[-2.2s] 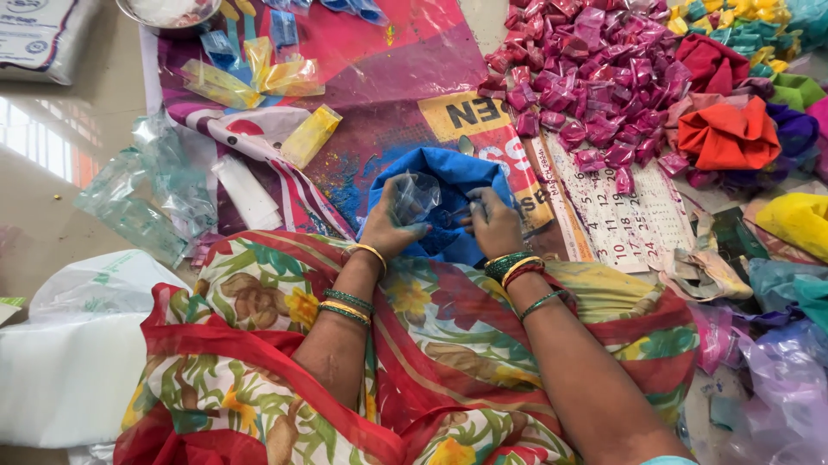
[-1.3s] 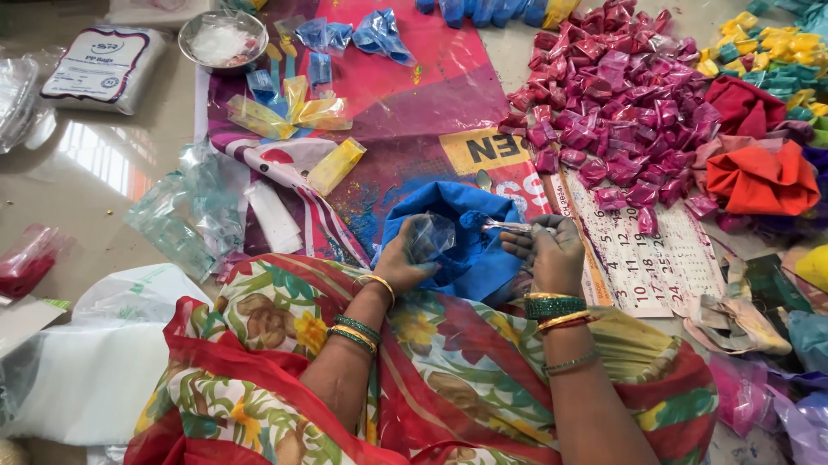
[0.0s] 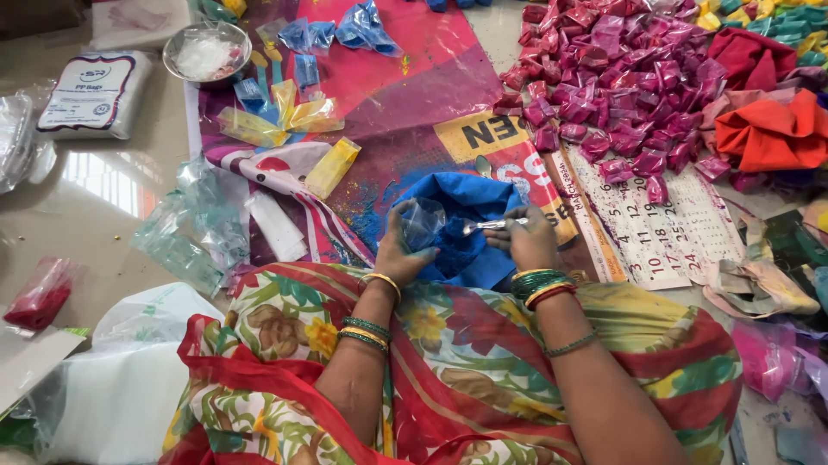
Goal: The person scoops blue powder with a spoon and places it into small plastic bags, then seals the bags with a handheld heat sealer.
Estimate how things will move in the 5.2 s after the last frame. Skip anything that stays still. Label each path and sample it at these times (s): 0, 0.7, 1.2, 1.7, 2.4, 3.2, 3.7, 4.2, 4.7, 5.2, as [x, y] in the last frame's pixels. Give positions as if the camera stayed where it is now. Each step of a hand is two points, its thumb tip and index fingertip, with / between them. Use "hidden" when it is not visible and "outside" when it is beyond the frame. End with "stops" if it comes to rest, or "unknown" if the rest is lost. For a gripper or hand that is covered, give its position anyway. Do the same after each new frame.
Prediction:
metal spoon: [492, 225] [455, 224] [478, 250] [497, 228] [459, 222] [492, 227] [469, 212] [484, 219] [467, 233] [448, 249]
small clear plastic bag: [422, 223] [427, 228] [425, 225] [422, 225] [428, 230] [420, 224] [430, 228] [424, 228] [434, 231] [445, 218]
left hand: [437, 253]/[411, 202] [438, 258]/[414, 200] [437, 255]/[411, 197] [434, 254]/[406, 196] [439, 260]/[412, 197] [436, 254]/[404, 195] [441, 261]/[417, 198] [439, 256]/[411, 197] [453, 261]/[426, 196] [429, 227]/[439, 224]
right hand: [510, 218]/[508, 214] [472, 234]/[462, 220] [490, 231]/[490, 230] [520, 219]/[516, 216] [475, 230]/[465, 217] [512, 219]/[510, 215] [486, 211]/[484, 204] [501, 219]/[498, 209] [442, 235]/[443, 234] [470, 226]/[459, 214]

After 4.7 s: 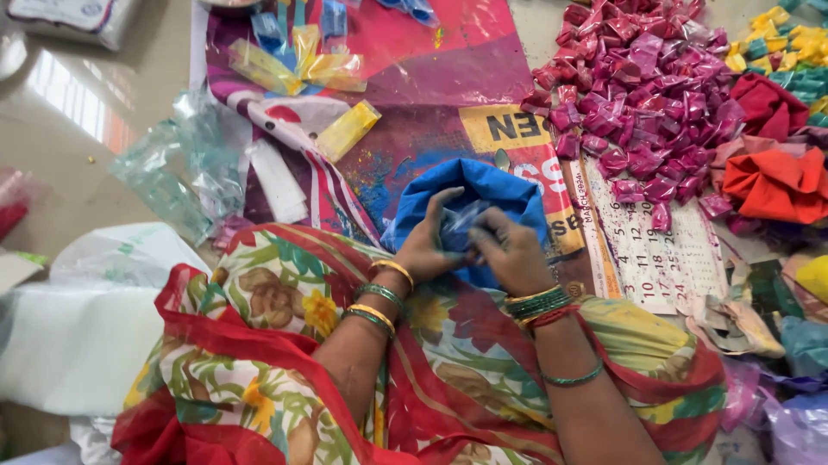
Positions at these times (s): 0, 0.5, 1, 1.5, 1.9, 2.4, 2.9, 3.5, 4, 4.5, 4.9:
metal spoon: [505, 236] [489, 250] [489, 250] [489, 250] [489, 250] [489, 250] [489, 250] [499, 240] [502, 250] [502, 250] hidden
small clear plastic bag: [462, 226] [499, 210] [501, 204] [514, 210] [523, 219] [519, 224] [511, 216] [460, 191] [493, 219] [424, 13] [379, 0]
left hand: [473, 260]/[460, 189] [457, 221]/[466, 220] [445, 195]/[474, 211] [474, 232]/[476, 182] [484, 247]/[494, 219] [480, 257]/[495, 219] [482, 254]/[498, 221] [402, 171]/[457, 183] [475, 240]/[479, 187] [296, 188]/[277, 181] [317, 127]/[276, 117]
right hand: [472, 232]/[472, 232] [518, 230]/[509, 216] [510, 234]/[507, 224] [529, 196]/[522, 212] [542, 201]/[528, 219] [538, 226]/[531, 227] [524, 207]/[520, 205] [532, 238]/[541, 230] [496, 221]/[494, 228] outside [305, 197]/[301, 180]

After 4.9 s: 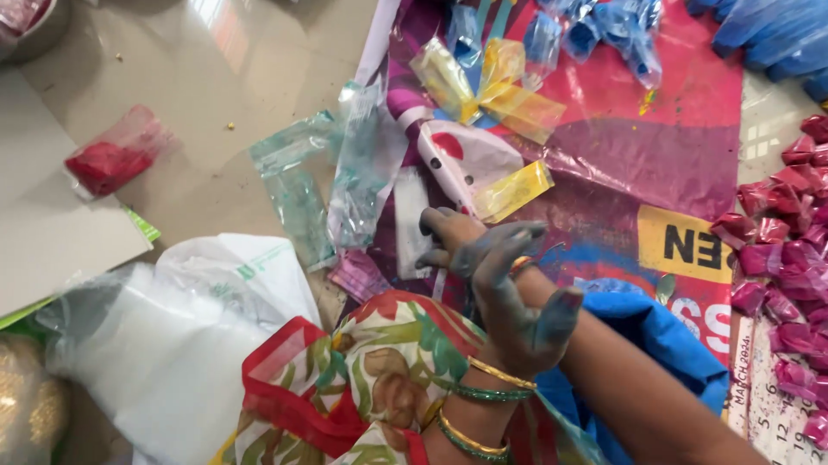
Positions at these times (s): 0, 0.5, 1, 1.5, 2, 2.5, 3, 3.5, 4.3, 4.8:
small clear plastic bag: [413, 222] [413, 222] [422, 229] [668, 396] [672, 424] [669, 407] [700, 441] [682, 437] [699, 453] [700, 459]
left hand: [530, 255]/[481, 220] [601, 271]/[558, 232] [560, 256]/[525, 227] [634, 324]/[630, 336] [628, 364]/[613, 366] [638, 380]/[625, 356] outside/[702, 441] [668, 428]/[666, 426] [659, 437]/[696, 422] [649, 439]/[696, 429]
right hand: [425, 255]/[427, 232] [419, 249]/[428, 228] [434, 243]/[434, 236] [717, 444]/[685, 426] [758, 443]/[687, 417] [700, 423]/[700, 429] [707, 437]/[685, 447] [695, 437]/[659, 429] [703, 436]/[722, 447] outside

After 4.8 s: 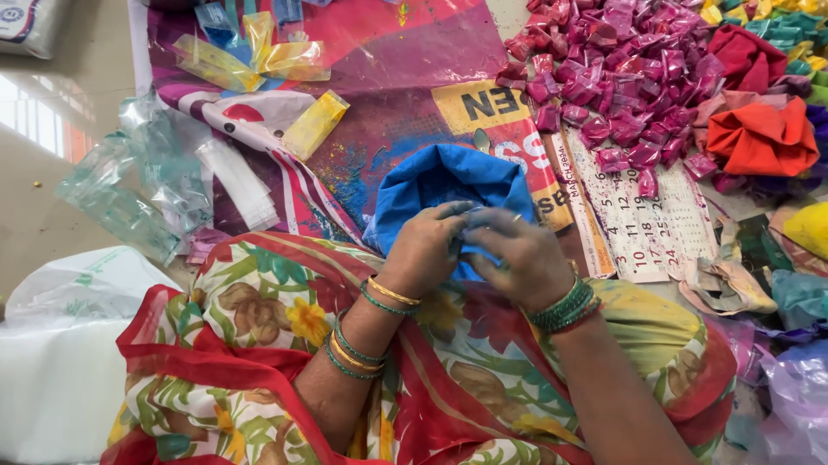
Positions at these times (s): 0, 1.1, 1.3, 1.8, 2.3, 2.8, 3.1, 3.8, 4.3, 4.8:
metal spoon: hidden hidden [493, 233] [491, 226] [496, 204] [496, 215] [497, 214] [509, 203] [525, 194] [490, 222]
small clear plastic bag: [466, 227] [467, 242] [467, 236] [416, 218] [424, 222] [434, 224] [436, 222] [440, 220] [434, 224] [428, 224]
left hand: [459, 242]/[479, 215] [466, 283]/[479, 205] [468, 282]/[472, 201] [444, 256]/[400, 184] [443, 252]/[410, 189] [449, 253]/[420, 197] [450, 250]/[419, 194] [449, 246]/[420, 188] [441, 246]/[419, 190] [441, 248]/[412, 193]
right hand: [472, 251]/[471, 228] [481, 268]/[459, 255] [529, 217]/[512, 214] [500, 232]/[519, 220] [502, 203]/[517, 208] [502, 209]/[512, 218] [525, 211]/[536, 220] [552, 194]/[563, 208] [546, 197]/[555, 198] [505, 217]/[512, 220]

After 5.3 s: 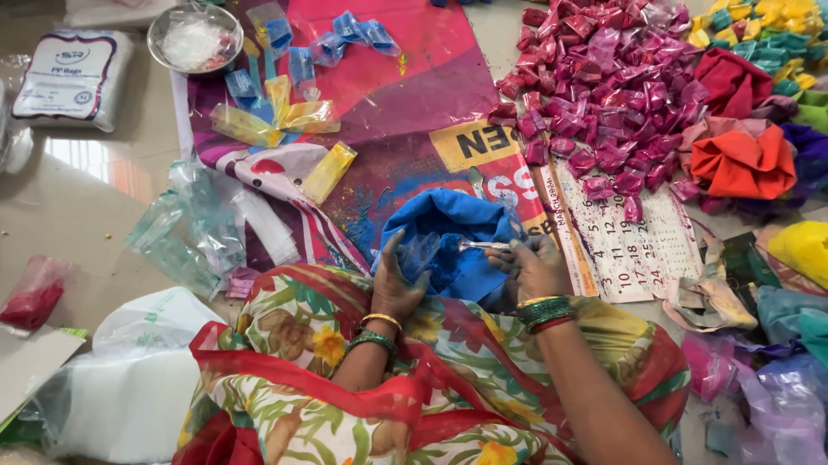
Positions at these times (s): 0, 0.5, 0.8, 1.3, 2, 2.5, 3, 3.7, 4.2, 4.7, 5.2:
metal spoon: [484, 244] [464, 244] hidden hidden hidden hidden [474, 241] [469, 242] [492, 221] [429, 243] [466, 248]
small clear plastic bag: [417, 254] [423, 258] [422, 272] [435, 276] [427, 249] [420, 239] [394, 233] [413, 236] [419, 238] [411, 231] [410, 219]
left hand: [429, 274]/[398, 229] [432, 275]/[399, 230] [435, 283]/[408, 236] [418, 292]/[410, 265] [386, 235]/[388, 233] [392, 238]/[402, 232] [373, 231]/[388, 233] [388, 235]/[390, 230] [392, 237]/[388, 230] [381, 234]/[392, 234] [384, 234]/[381, 225]
right hand: [515, 239]/[525, 244] [491, 232]/[500, 235] [433, 283]/[436, 274] [457, 277]/[462, 276] [463, 254]/[469, 249] [434, 278]/[424, 264] [495, 228]/[499, 225] [488, 230]/[483, 224] [524, 215]/[519, 205] [452, 258]/[433, 247] [473, 231]/[469, 228]

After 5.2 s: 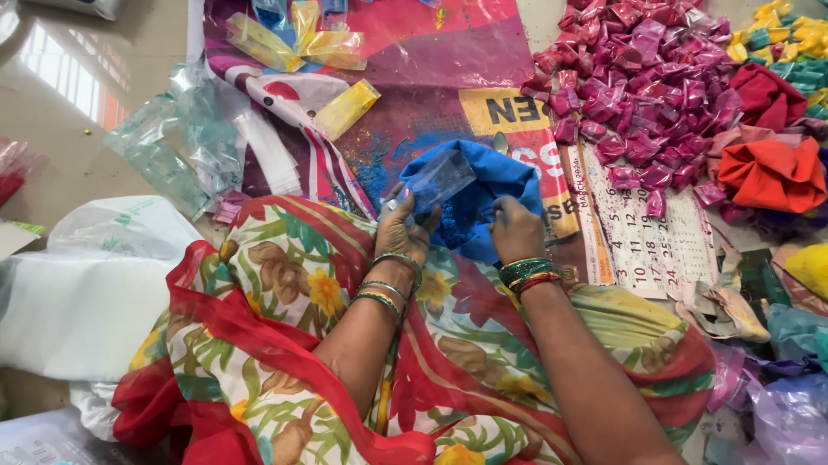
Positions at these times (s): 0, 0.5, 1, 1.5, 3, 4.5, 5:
metal spoon: [489, 225] [497, 213] [531, 195] hidden [503, 205] [494, 211] [496, 221]
small clear plastic bag: [437, 182] [437, 190] [443, 199] [449, 202] [432, 191] [445, 180] [437, 177]
left hand: [408, 192]/[403, 184] [398, 187]/[409, 186] [403, 187]/[407, 186] [418, 195]/[444, 204] [382, 183]/[404, 183] [410, 184]/[432, 182] [402, 183]/[407, 172]
right hand: [499, 209]/[495, 205] [525, 213]/[517, 206] [563, 196]/[558, 186] [498, 203]/[480, 187] [531, 203]/[525, 198] [510, 208]/[505, 202] [500, 214]/[492, 210]

